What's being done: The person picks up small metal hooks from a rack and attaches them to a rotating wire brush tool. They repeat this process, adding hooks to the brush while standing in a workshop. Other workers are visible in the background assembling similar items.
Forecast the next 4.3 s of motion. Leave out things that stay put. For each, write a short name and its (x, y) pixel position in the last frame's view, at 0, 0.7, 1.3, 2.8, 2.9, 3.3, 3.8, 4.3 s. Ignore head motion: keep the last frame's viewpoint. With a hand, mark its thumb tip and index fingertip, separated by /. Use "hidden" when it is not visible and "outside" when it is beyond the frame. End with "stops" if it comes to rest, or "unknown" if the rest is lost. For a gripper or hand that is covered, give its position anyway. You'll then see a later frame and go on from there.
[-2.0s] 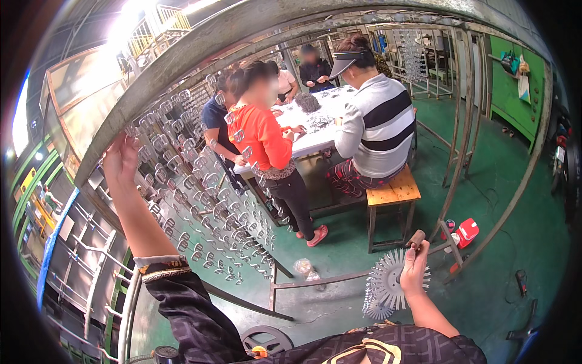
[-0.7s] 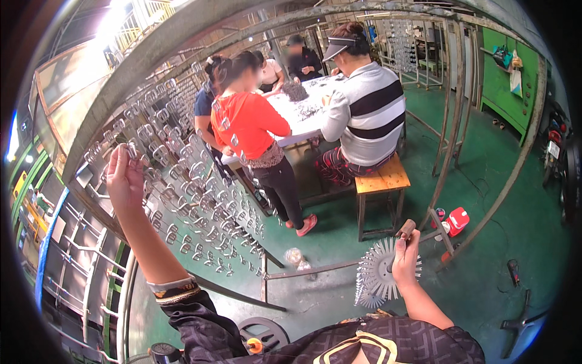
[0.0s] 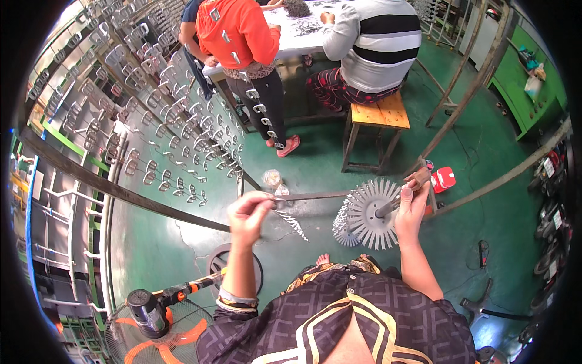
wire string of metal buckles: (287, 218) (341, 226) (346, 225) hidden hidden hidden hidden hidden
wire string of metal buckles: hidden hidden hidden (151, 113) (152, 113) (166, 126) (243, 186) (319, 227)
left hand: (269, 204)/(269, 199) (341, 233)/(341, 230) (346, 230)/(345, 226) unknown

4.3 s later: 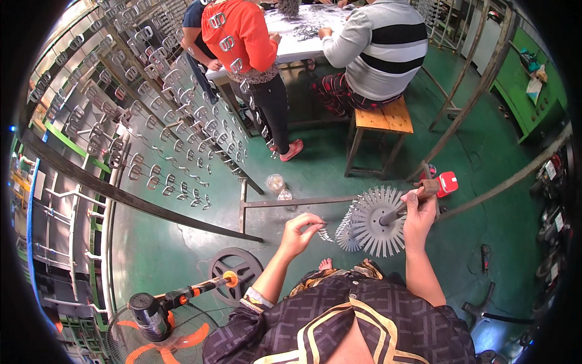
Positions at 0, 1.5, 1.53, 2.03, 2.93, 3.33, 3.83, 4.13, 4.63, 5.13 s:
wire string of metal buckles: hidden hidden hidden (164, 98) (154, 119) (182, 142) (275, 206) (316, 234) (344, 231) hidden
left hand: (320, 227)/(320, 225) (100, 44)/(97, 38) (93, 38)/(92, 34) (98, 3)/(101, 2) (77, 21)/(82, 17) (111, 62)/(115, 59) (242, 172)/(238, 172) (309, 222)/(307, 221) (347, 236)/(343, 233) (326, 214)/(325, 209)

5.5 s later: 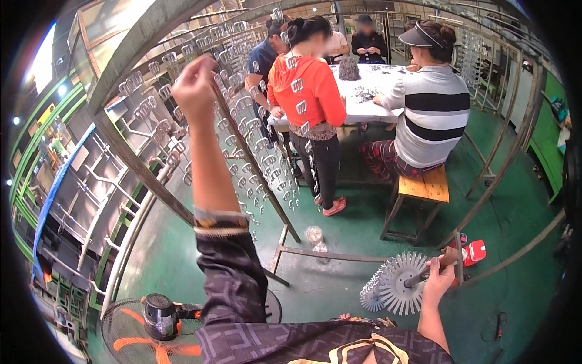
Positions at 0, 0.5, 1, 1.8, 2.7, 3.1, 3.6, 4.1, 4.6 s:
wire string of metal buckles: hidden (251, 136) (245, 141) (240, 169) (341, 275) (367, 287) (375, 282) hidden hidden
left hand: (210, 63)/(211, 59) (211, 26)/(214, 25) (198, 29)/(199, 27) (180, 57)/(183, 57) (337, 266)/(336, 263) (366, 284)/(364, 282) (373, 284)/(372, 282) (303, 189)/(304, 186) (215, 30)/(217, 29)

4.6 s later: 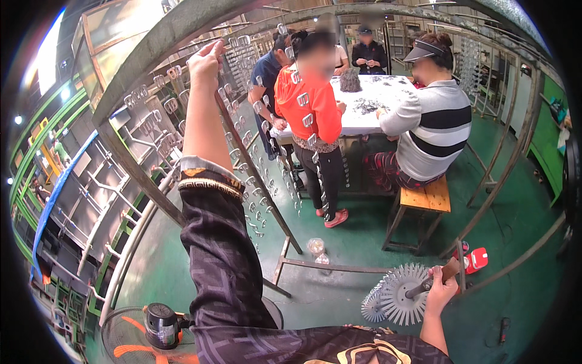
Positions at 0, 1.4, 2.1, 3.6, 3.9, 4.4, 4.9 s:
wire string of metal buckles: (255, 150) (274, 223) (350, 295) hidden hidden hidden hidden
left hand: (221, 43)/(223, 42) (239, 153)/(239, 152) (347, 291)/(346, 288) (340, 236)/(341, 233) (245, 83)/(246, 79) (240, 33)/(242, 34) (232, 30)/(232, 31)
right hand: (438, 266)/(436, 271) (437, 264)/(432, 268) (439, 266)/(434, 269) (443, 270)/(437, 273) (449, 268)/(442, 272) (455, 266)/(447, 270) (454, 266)/(446, 269)

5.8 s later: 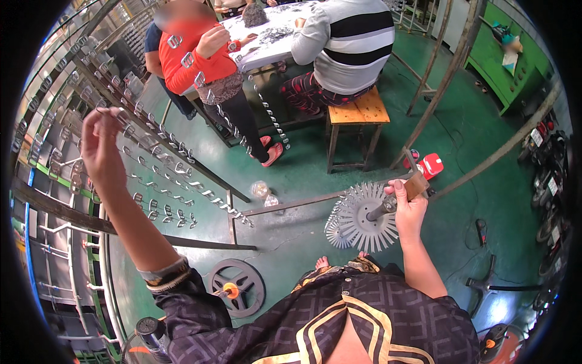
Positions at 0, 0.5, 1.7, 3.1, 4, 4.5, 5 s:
spoked metal jig with handle: (368, 217) (367, 221) (368, 226) (366, 232) (365, 228) stops
wire string of metal buckles: (186, 177) (274, 229) (339, 225) hidden hidden hidden hidden
left hand: (105, 118)/(107, 108) (251, 214)/(250, 211) (338, 225)/(337, 222) unknown

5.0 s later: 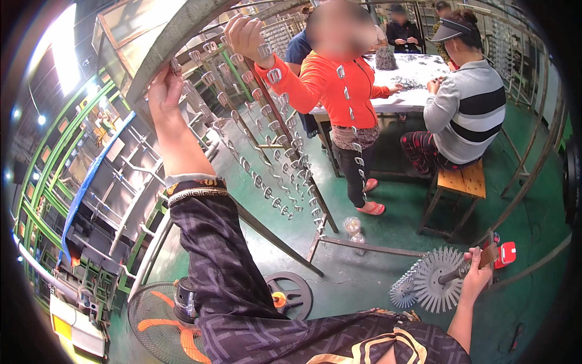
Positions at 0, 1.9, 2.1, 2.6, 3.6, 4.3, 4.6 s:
wire string of metal buckles: (236, 157) (250, 171) (260, 193) (314, 238) (398, 280) (411, 276) (413, 274)
left hand: (164, 64)/(160, 56) (182, 97)/(187, 93) (208, 135)/(211, 130) (294, 213)/(295, 209) (392, 276)/(393, 272) (404, 273)/(404, 270) (405, 271)/(405, 268)

